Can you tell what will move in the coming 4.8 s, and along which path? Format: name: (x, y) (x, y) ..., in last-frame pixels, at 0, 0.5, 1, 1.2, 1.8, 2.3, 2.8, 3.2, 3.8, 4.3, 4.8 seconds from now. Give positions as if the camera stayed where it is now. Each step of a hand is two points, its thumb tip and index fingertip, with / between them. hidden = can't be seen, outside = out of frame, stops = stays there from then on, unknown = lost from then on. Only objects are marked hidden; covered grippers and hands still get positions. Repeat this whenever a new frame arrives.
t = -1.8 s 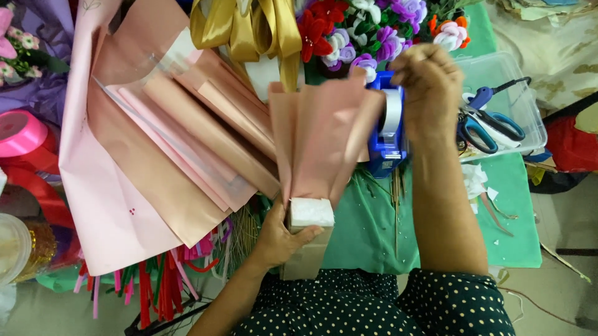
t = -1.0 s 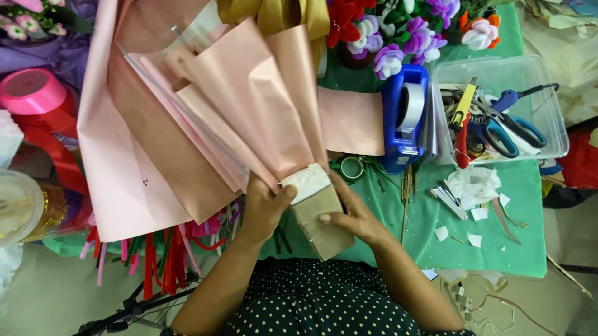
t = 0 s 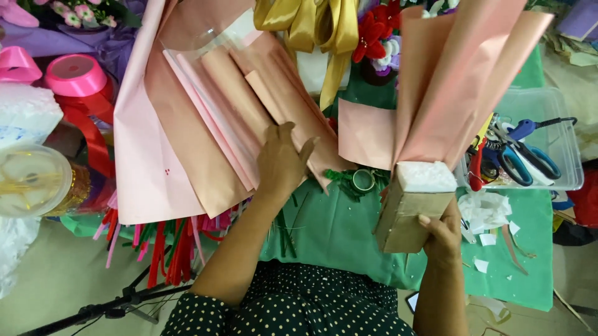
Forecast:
cardboard-wrapped foam block with rose-gold paper fan: (428, 151) (400, 149) (364, 143) (363, 143) (363, 138) (367, 147) stops
rose-gold wrapping paper sheet: hidden hidden hidden hidden hidden (313, 99) (408, 71) (372, 59) (337, 67) (177, 89) (268, 139)
rose-gold wrapping paper sheet: hidden hidden (305, 142) (305, 142) (305, 142) (330, 159) (399, 158) (379, 144) (347, 139) (274, 98) (281, 114)
rose-gold wrapping paper sheet: (288, 107) (272, 117) (223, 102) (212, 107) (249, 134) (217, 106) (269, 80) (265, 80) (265, 80) hidden hidden
left hand: (316, 139)/(293, 125) (264, 133)/(259, 113) (232, 145)/(218, 125) (218, 145)/(202, 127) (234, 160)/(223, 136) (221, 144)/(195, 110) (282, 112)/(261, 74) (288, 113)/(262, 84) (292, 134)/(274, 109) (207, 168)/(195, 163) (255, 188)/(256, 185)
right hand: (412, 209)/(422, 173) (398, 213)/(414, 164) (374, 192)/(378, 160) (367, 185)/(381, 155) (339, 182)/(351, 160) (352, 143)/(360, 146) (406, 149)/(401, 155) (383, 145)/(379, 149) (360, 129)/(361, 135) (302, 113)/(303, 112) (371, 184)/(386, 157)

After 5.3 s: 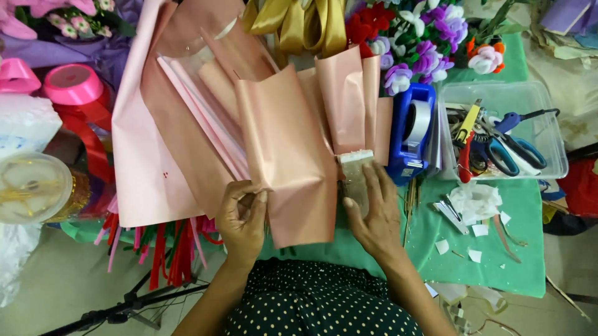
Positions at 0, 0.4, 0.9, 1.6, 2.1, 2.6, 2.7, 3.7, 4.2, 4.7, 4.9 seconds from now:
rose-gold wrapping paper sheet: (288, 157) (316, 181) (329, 180) (337, 185) (380, 176) (320, 234) (319, 219) (307, 208) (307, 200) (330, 196) (342, 190)
left hand: (263, 190)/(261, 188) (304, 212)/(302, 193) (310, 218)/(309, 194) (304, 216)/(313, 193) (314, 218)/(278, 172) (299, 186)/(354, 202) (298, 186)/(351, 201) (301, 203)/(309, 209) (297, 221)/(301, 219) (309, 246)/(304, 187) (297, 273)/(287, 189)
right hand: (347, 197)/(362, 165) (341, 212)/(332, 185) (371, 203)/(355, 202) (371, 203)/(362, 206) (410, 174)/(394, 161) (355, 281)/(324, 252) (337, 273)/(308, 252) (315, 292)/(293, 237) (365, 176)/(356, 135) (348, 156)/(337, 155) (373, 147)/(362, 141)

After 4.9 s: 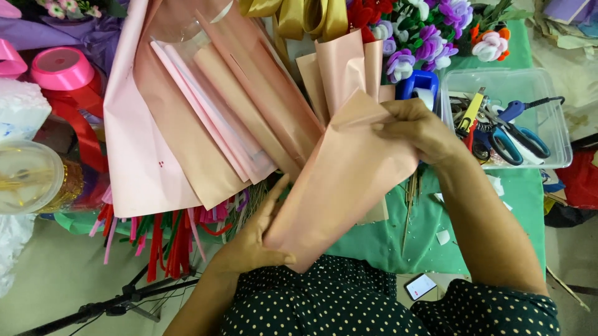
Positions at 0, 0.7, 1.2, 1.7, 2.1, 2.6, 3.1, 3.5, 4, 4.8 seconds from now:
rose-gold wrapping paper sheet: (341, 177) (338, 180) (354, 179) (357, 185) (363, 179) (362, 180) (327, 111) (305, 143) (297, 159) (281, 144)
left hand: (296, 261)/(285, 177) (282, 234)/(271, 183) (277, 205)/(279, 196) (271, 216)/(286, 218) (282, 231)/(299, 215) (293, 244)/(319, 206) (311, 222)/(304, 171) (304, 209)/(301, 163) (259, 122)/(246, 77) (246, 118)/(240, 84)
right hand: (373, 134)/(361, 127) (394, 127)/(386, 119) (426, 118)/(408, 115) (431, 116)/(415, 122) (434, 125)/(419, 122) (419, 112)/(397, 92) (337, 198)/(321, 190) (315, 217)/(315, 214) (328, 223)/(327, 219) (329, 212)/(330, 212)

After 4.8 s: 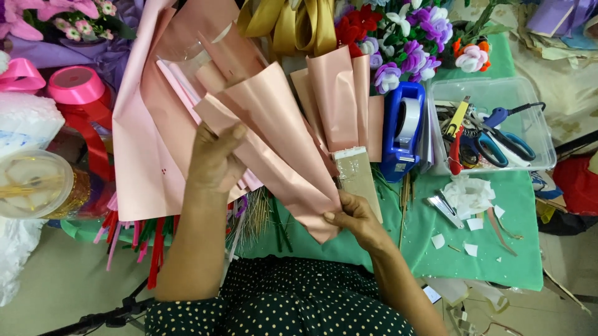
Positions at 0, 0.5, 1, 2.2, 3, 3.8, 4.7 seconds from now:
rose-gold wrapping paper sheet: (276, 149) (269, 137) (265, 134) (303, 140) (304, 132) (301, 141) (290, 133)
left hand: (243, 126)/(237, 95) (213, 109)/(213, 100) (208, 101)/(209, 96) (331, 240)/(326, 217) (323, 171)/(320, 150) (290, 122)/(291, 123) (285, 165)/(292, 163)
right hand: (324, 214)/(324, 214) (343, 201)/(348, 174) (347, 207)/(333, 182) (375, 174)/(372, 182) (352, 195)/(345, 181) (337, 191)/(343, 205) (332, 195)/(336, 209)

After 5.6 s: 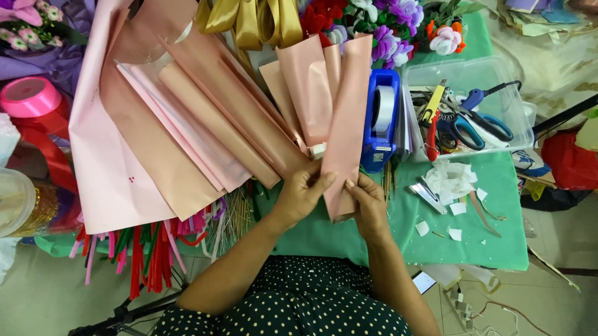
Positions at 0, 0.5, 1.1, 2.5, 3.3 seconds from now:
cardboard-wrapped foam block with rose-gold paper fan: (315, 131) (315, 131) (323, 135) (338, 136) (314, 142)
rose-gold wrapping paper sheet: (346, 131) (333, 133) (248, 151) (243, 130) (256, 131)
left hand: (339, 173)/(335, 179) (335, 170)/(330, 187) (285, 186)/(280, 170) (282, 176)/(286, 166) (275, 160)/(275, 150)
right hand: (347, 179)/(345, 183) (348, 182)/(345, 188) (312, 195)/(337, 158) (335, 200)/(369, 164) (320, 204)/(342, 169)

